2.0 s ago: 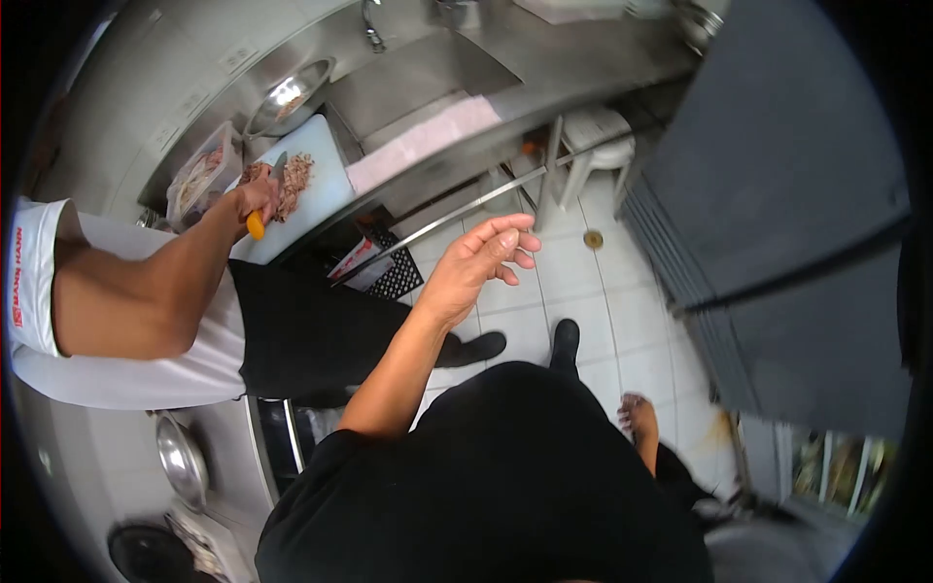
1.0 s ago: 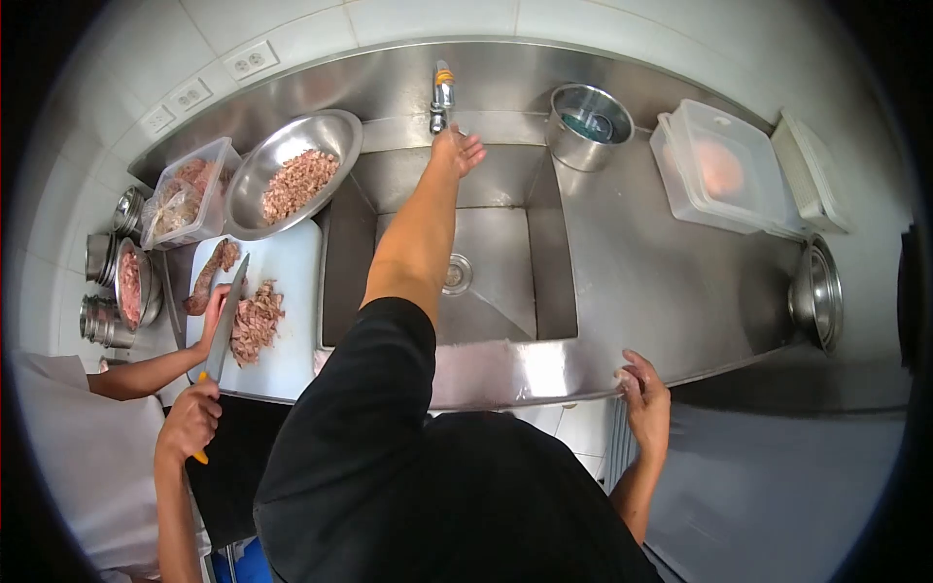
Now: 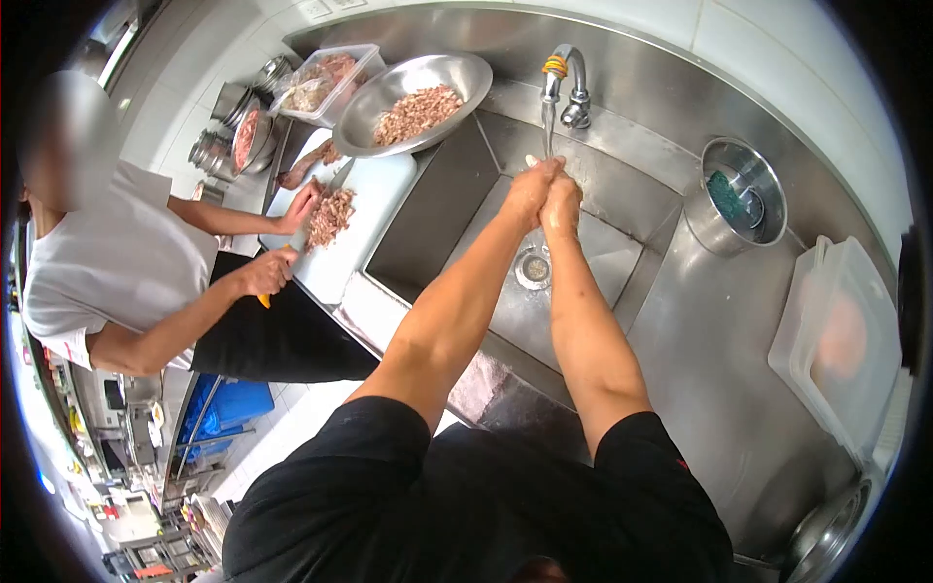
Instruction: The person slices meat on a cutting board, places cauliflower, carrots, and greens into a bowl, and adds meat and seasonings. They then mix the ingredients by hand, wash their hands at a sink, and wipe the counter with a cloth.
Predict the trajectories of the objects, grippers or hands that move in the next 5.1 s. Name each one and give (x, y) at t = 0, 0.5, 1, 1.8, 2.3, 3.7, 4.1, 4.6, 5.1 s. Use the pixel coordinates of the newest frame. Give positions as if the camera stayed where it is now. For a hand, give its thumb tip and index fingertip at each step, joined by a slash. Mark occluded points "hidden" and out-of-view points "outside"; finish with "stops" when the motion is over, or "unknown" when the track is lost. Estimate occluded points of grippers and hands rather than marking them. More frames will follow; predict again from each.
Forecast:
left hand: (551, 157)/(561, 170) (549, 173)/(564, 169) (525, 158)/(544, 159) (539, 186)/(552, 179) (555, 197)/(542, 198) (477, 396)/(478, 346) (344, 483)/(342, 460) (279, 490)/(281, 482) (210, 474)/(213, 472)
right hand: (543, 165)/(537, 173) (549, 159)/(548, 148) (534, 185)/(536, 174) (551, 181)/(537, 192) (552, 192)/(550, 202) (477, 325)/(494, 307) (355, 469)/(358, 454) (265, 453)/(268, 442) (208, 457)/(211, 451)

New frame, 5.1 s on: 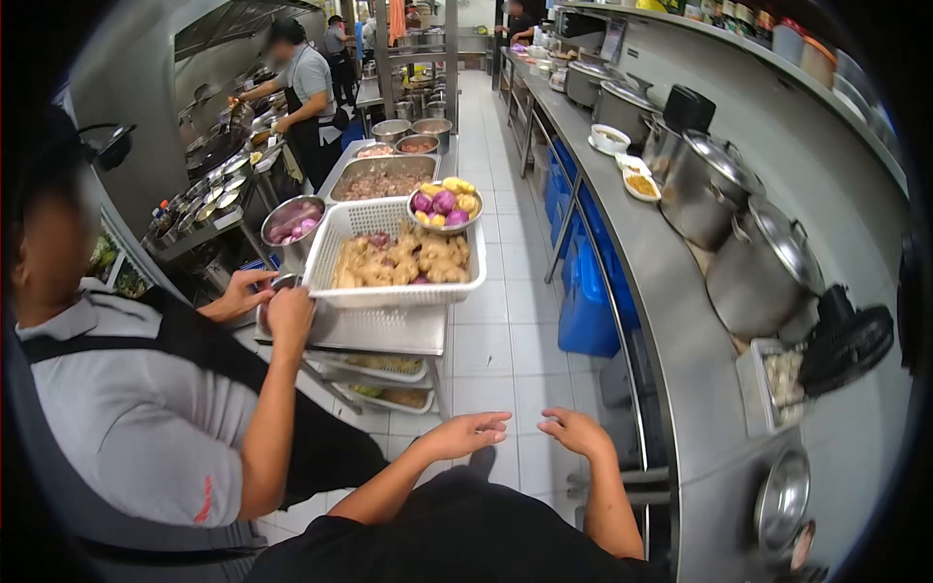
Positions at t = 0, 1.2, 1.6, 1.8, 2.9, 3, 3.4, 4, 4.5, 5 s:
purple cloth: hidden hidden hidden hidden (439, 57) (439, 57) (430, 64) (438, 56) (451, 42) (443, 44)
left hand: (501, 437)/(507, 416) (516, 146)/(507, 144) (501, 111)/(498, 111) (497, 107)/(494, 107) (497, 63)/(496, 67) (496, 64)/(495, 67) (439, 65)/(431, 66) (437, 54)/(436, 56) (450, 42)/(446, 42) (437, 41)/(438, 42)
right hand: (541, 426)/(548, 414) (501, 184)/(505, 189) (503, 138)/(503, 142) (509, 118)/(508, 121) (505, 74)/(506, 78) (504, 74)/(505, 77) (486, 65)/(486, 68) (455, 60)/(455, 63) (452, 49)/(451, 49) (436, 34)/(435, 34)

